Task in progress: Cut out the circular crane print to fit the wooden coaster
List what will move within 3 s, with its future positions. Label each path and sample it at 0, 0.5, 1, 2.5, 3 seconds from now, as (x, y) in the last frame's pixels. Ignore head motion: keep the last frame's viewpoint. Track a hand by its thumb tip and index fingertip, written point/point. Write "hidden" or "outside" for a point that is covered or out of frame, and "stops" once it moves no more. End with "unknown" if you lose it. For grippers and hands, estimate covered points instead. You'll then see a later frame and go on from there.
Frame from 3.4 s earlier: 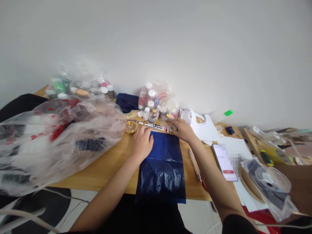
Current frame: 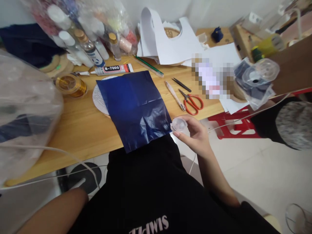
small clear plastic cup: (180, 126) (177, 122) (162, 81) (138, 61) (135, 59)
right hand: (173, 132)/(175, 122) (171, 129)/(173, 120) (155, 90)/(159, 78) (137, 65)/(135, 59) (136, 64)/(132, 54)

